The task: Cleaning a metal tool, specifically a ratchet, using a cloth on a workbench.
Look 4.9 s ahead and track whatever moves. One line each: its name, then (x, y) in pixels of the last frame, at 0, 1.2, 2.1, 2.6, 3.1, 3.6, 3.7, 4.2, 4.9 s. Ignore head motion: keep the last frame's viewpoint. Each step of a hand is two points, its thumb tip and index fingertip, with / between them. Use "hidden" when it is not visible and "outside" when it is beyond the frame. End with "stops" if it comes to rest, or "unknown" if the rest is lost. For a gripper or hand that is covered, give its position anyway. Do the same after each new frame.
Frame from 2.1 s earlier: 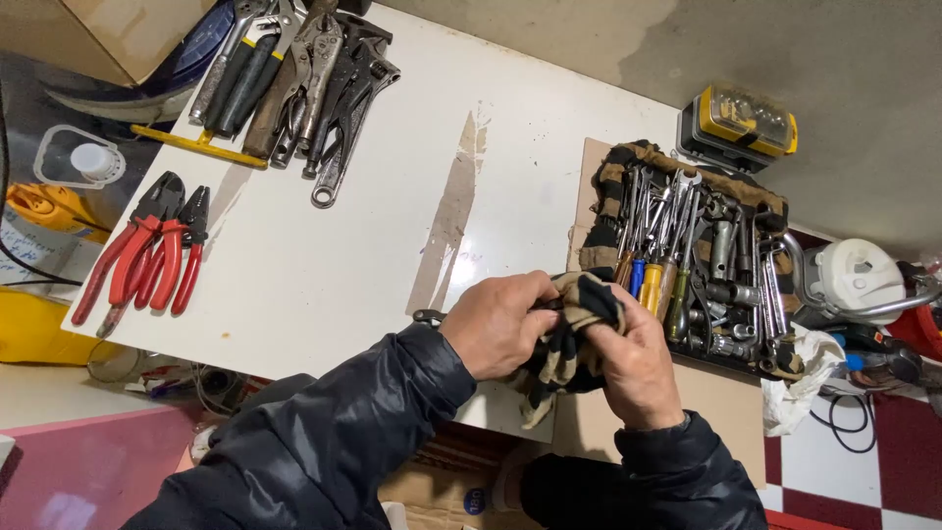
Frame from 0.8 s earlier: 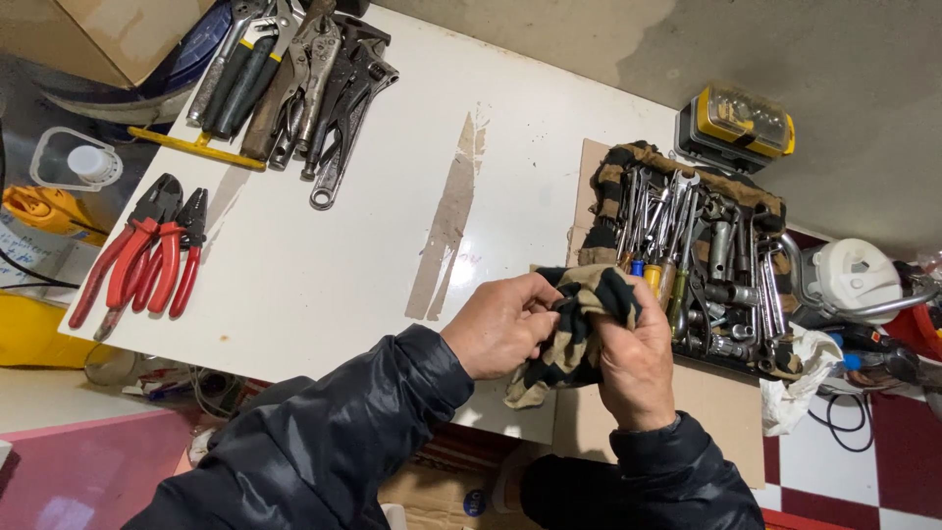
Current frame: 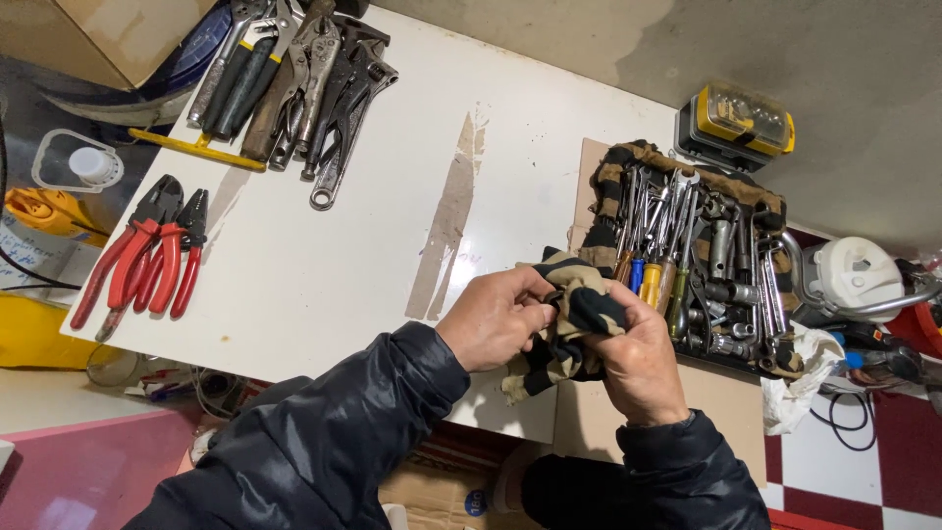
black and tan striped cloth: (575, 312) (586, 324) (597, 308) (583, 342) (584, 338) (587, 323) (593, 309) (581, 300) (592, 315)
metal ratchet wrench: (548, 302) (559, 304) (555, 298) (557, 304) (558, 301) (559, 289) (565, 289) (530, 323) (541, 336)
left hand: (548, 311)/(549, 290) (557, 313)/(557, 301) (567, 304)/(564, 298) (572, 305)/(576, 279) (576, 301)/(577, 278) (572, 289)/(569, 275) (575, 288)/(564, 281) (567, 282)/(549, 306) (584, 297)/(557, 325)
right hand: (572, 328)/(572, 290) (572, 319)/(572, 285) (574, 323)/(595, 307) (586, 321)/(603, 312) (582, 314)/(598, 299) (590, 306)/(593, 277) (586, 302)/(592, 277) (564, 327)/(578, 281) (586, 342)/(583, 301)

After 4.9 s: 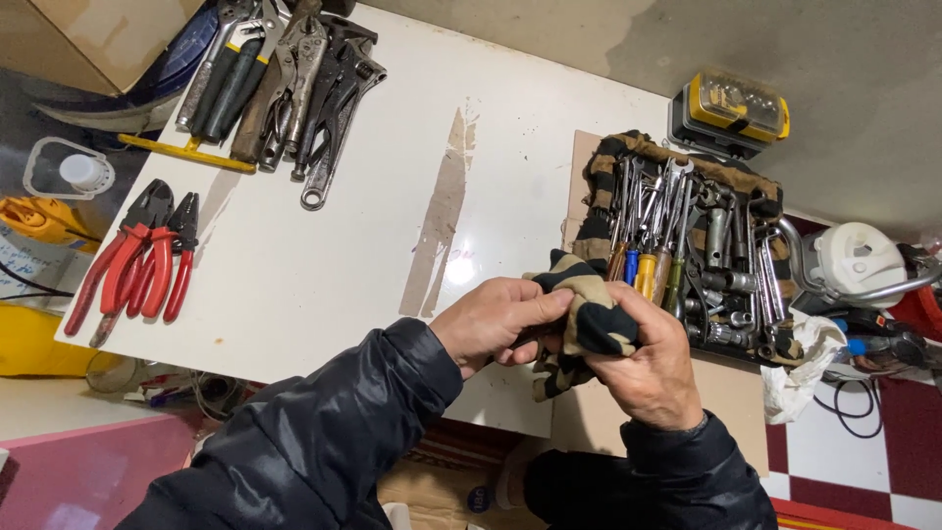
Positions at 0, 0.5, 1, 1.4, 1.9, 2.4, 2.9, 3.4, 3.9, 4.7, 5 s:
black and tan striped cloth: (583, 309) (593, 307) (593, 314) (585, 289) (581, 295) (558, 337) (589, 334) (559, 343) (621, 322) (623, 342) (587, 321)
metal ratchet wrench: (533, 331) (536, 304) (539, 326) (534, 325) (532, 330) (510, 315) (546, 315) (521, 327) (578, 304) (591, 312) (564, 314)
left hand: (574, 291)/(549, 320) (557, 271)/(558, 282) (568, 286)/(558, 317) (562, 283)/(567, 290) (560, 288)/(559, 307) (536, 321)/(531, 321) (553, 309)/(564, 314) (532, 328)/(508, 327) (563, 311)/(586, 318) (582, 320)/(598, 306) (555, 324)/(546, 328)
right hand: (578, 337)/(573, 295) (581, 291)/(589, 263) (586, 309)/(581, 276) (564, 307)/(570, 262) (563, 333)/(565, 282) (545, 362)/(549, 316) (568, 338)/(580, 287) (547, 368)/(561, 334) (641, 279)/(628, 268) (633, 304)/(625, 266) (596, 352)/(578, 306)

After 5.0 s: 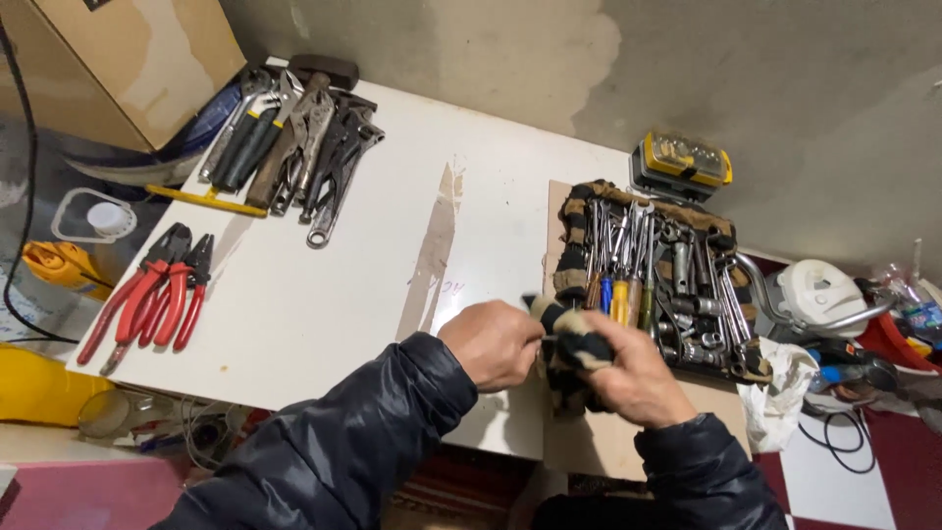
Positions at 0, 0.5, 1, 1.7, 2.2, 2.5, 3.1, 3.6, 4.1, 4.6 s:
black and tan striped cloth: (567, 342) (582, 365) (556, 377) (585, 329) (586, 330) (590, 330) (585, 335) (583, 338) (605, 339) (594, 318)
metal ratchet wrench: (546, 337) (563, 348) (536, 373) (555, 332) (556, 331) (558, 326) (562, 328) (560, 328) (566, 323) (567, 322)
left hand: (538, 346)/(530, 352) (560, 349)/(565, 353) (532, 374)/(514, 386) (554, 341)/(573, 330) (549, 342)/(568, 324) (556, 338)/(566, 319) (553, 339)/(570, 324) stops
right hand: (577, 371)/(558, 328) (600, 347)/(589, 314) (556, 379)/(563, 379) (587, 320)/(601, 294) (595, 318)/(600, 303) (598, 313)/(593, 290) (594, 335)/(590, 287) (589, 327)/(578, 314) (623, 314)/(606, 294) (583, 314)/(591, 280)

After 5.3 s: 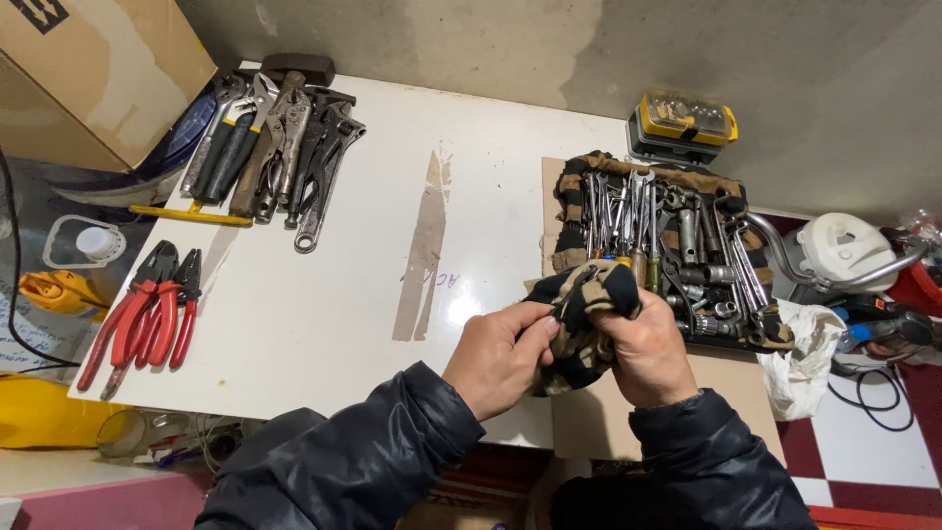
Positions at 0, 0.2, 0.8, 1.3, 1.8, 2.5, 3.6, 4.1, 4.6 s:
black and tan striped cloth: (586, 312) (606, 300) (596, 291) (573, 305) (600, 290) (610, 294) (595, 305) (600, 295) (592, 298)
metal ratchet wrench: (559, 309) (566, 318) (575, 304) (588, 271) (579, 305) (579, 311) stops
left hand: (550, 320)/(559, 318) (558, 325)/(569, 340) (569, 312)/(576, 333) (552, 310)/(567, 327) (561, 318)/(574, 343) (563, 317)/(570, 340) (570, 343)/(553, 359) (564, 320)/(576, 343) (549, 338)/(549, 331)
right hand: (575, 293)/(577, 296) (615, 275)/(610, 274) (611, 269)/(606, 271) (571, 291)/(569, 287) (608, 270)/(606, 261) (605, 268)/(597, 263) (606, 278)/(604, 276) (594, 279)/(592, 275) (603, 279)/(595, 276)

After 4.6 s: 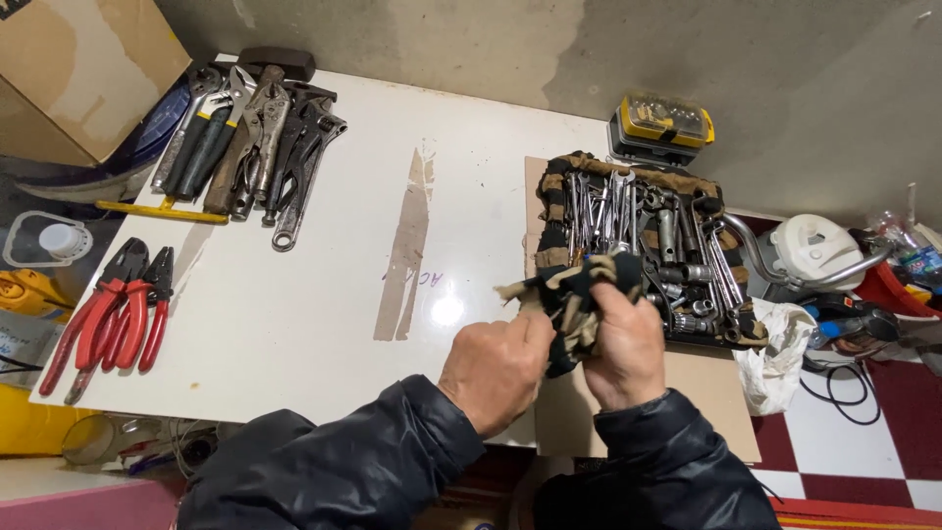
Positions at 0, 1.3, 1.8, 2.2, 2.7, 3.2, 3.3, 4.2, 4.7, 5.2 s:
black and tan striped cloth: (577, 297) (576, 299) (600, 292) (591, 262) (592, 267) (560, 267) (573, 275) (588, 281) (564, 261) (579, 279)
metal ratchet wrench: (558, 312) (560, 306) (564, 287) (557, 313) (556, 307) (547, 312) (554, 317) (565, 316) (546, 307) (560, 309)
left hand: (535, 338)/(534, 331) (548, 314)/(555, 346) (539, 306)/(552, 334) (542, 313)/(552, 343) (539, 316)/(551, 340) (537, 312)/(549, 338) (543, 320)/(554, 346) (555, 329)/(558, 358) (544, 318)/(547, 349) (545, 325)/(549, 354)
right hand: (587, 279)/(580, 276) (572, 279)/(567, 284) (613, 247)/(595, 249) (571, 261)/(585, 245) (572, 266)/(575, 241) (555, 284)/(553, 270) (566, 265)/(570, 262) (616, 237)/(596, 234) (561, 281)/(564, 250) (591, 254)/(585, 240)

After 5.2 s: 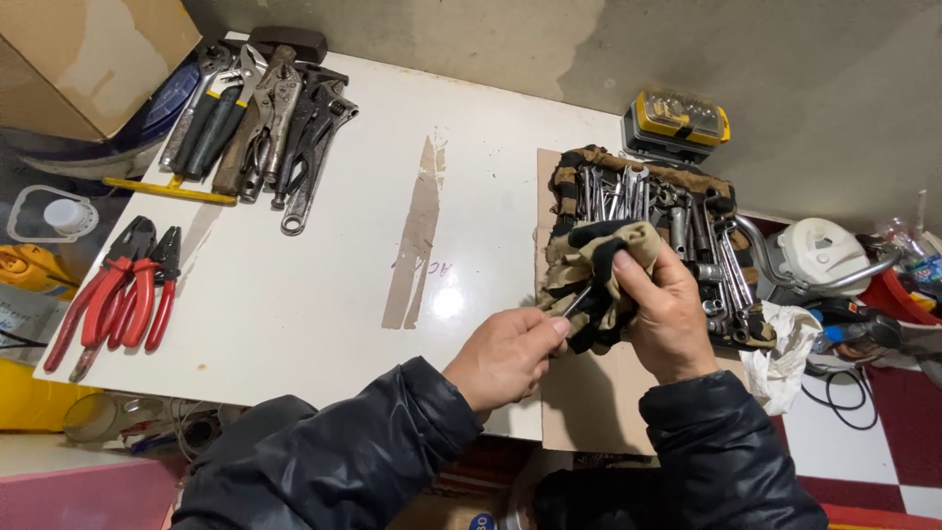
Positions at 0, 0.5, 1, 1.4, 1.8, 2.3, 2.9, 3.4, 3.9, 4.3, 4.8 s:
black and tan striped cloth: (598, 274) (595, 282) (597, 292) (599, 285) (595, 259) (588, 299) (599, 297) (598, 275) (604, 258) (612, 288) (598, 312)
metal ratchet wrench: (575, 303) (574, 322) (578, 327) (584, 320) (565, 293) (573, 338) (587, 332) (566, 309) (557, 293) (582, 320) (572, 331)
left hand: (560, 320)/(563, 348) (568, 342)/(547, 362) (571, 346)/(550, 374) (572, 337)/(564, 362) (555, 302)/(565, 330) (578, 352)/(548, 364) (581, 335)/(581, 369) (563, 322)/(553, 328) (541, 300)/(562, 314) (570, 324)/(579, 345) (571, 335)/(571, 356)
right hand: (611, 249)/(606, 235) (601, 259)/(599, 257) (600, 276)/(596, 253) (614, 263)/(614, 249) (612, 273)/(607, 255) (580, 267)/(582, 276) (585, 268)/(589, 259) (622, 253)/(608, 248) (631, 262)/(616, 232) (650, 236)/(634, 247) (603, 274)/(593, 284)

